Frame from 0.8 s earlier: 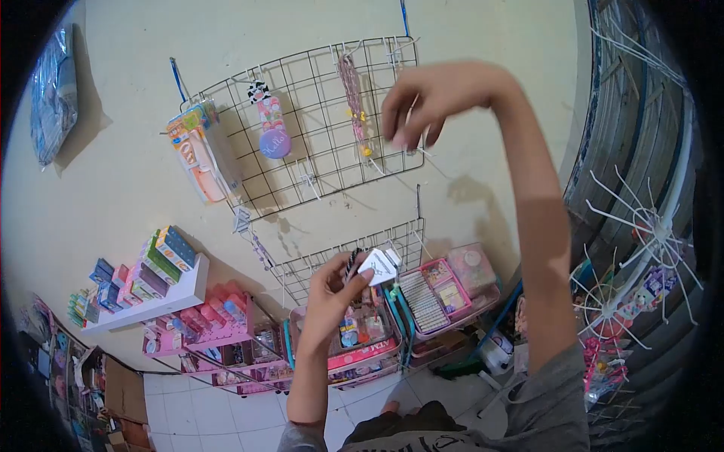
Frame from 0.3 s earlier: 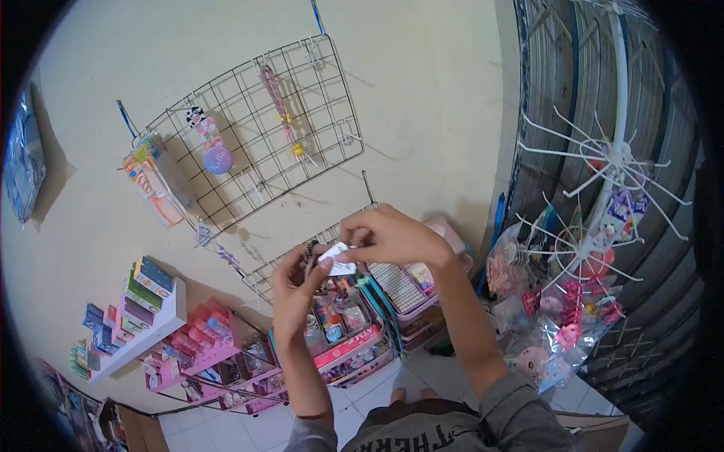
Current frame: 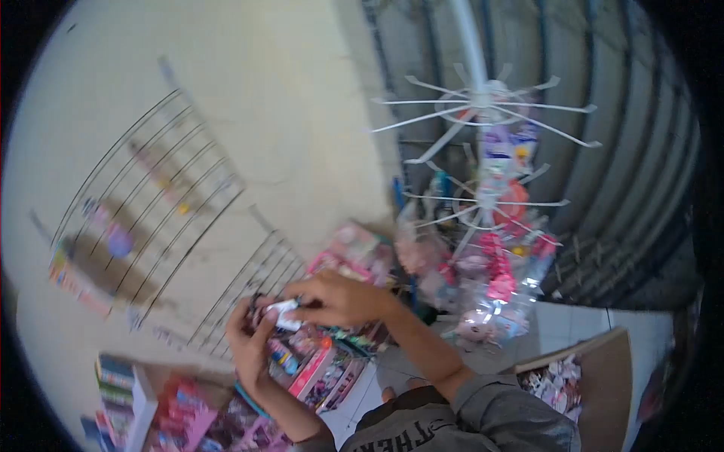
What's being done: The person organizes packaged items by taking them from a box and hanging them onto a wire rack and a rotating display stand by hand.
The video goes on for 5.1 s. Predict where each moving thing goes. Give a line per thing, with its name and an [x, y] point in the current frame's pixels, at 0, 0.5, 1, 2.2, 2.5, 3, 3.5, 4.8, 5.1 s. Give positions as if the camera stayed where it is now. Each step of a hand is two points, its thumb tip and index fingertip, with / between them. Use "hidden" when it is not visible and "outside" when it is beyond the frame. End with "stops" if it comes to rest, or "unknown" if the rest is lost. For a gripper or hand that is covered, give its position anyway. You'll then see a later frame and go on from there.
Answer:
teal bead charm on white card: [286, 314] [354, 307] [244, 369] [139, 323] [131, 323] hidden hidden hidden hidden
pink cord strap with pink beads: hidden hidden [259, 384] [202, 410] [181, 389] [147, 300] [135, 188] [144, 164] [144, 164]
dark brown cord strap with orange bead: [256, 310] [317, 302] [245, 391] [187, 411] [170, 396] [138, 308] [122, 248] [146, 174] [150, 166]
left hand: [273, 310]/[268, 302] [340, 304]/[322, 285] [231, 380]/[246, 376] [181, 406]/[188, 403] [153, 386]/[166, 382] [103, 270]/[117, 270] [93, 208]/[105, 208] [115, 120]/[123, 122] [121, 118]/[125, 121]
right hand: [291, 317]/[297, 307] [364, 309]/[361, 299] [247, 366]/[250, 364] [140, 324]/[143, 323] [137, 320]/[139, 304] [130, 280]/[133, 279] [120, 150]/[125, 148] [95, 77]/[107, 60] outside

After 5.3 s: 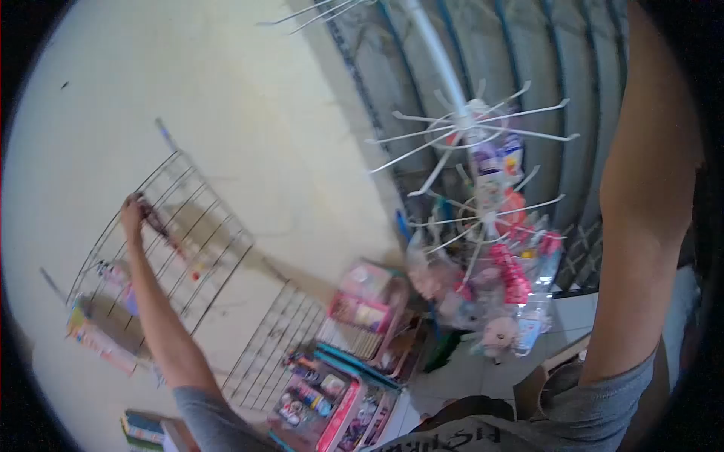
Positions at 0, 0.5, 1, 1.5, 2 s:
left hand: [131, 196]/[136, 195] [186, 235]/[179, 229] [183, 218]/[163, 224] [203, 232]/[198, 237] [288, 248]/[285, 240]

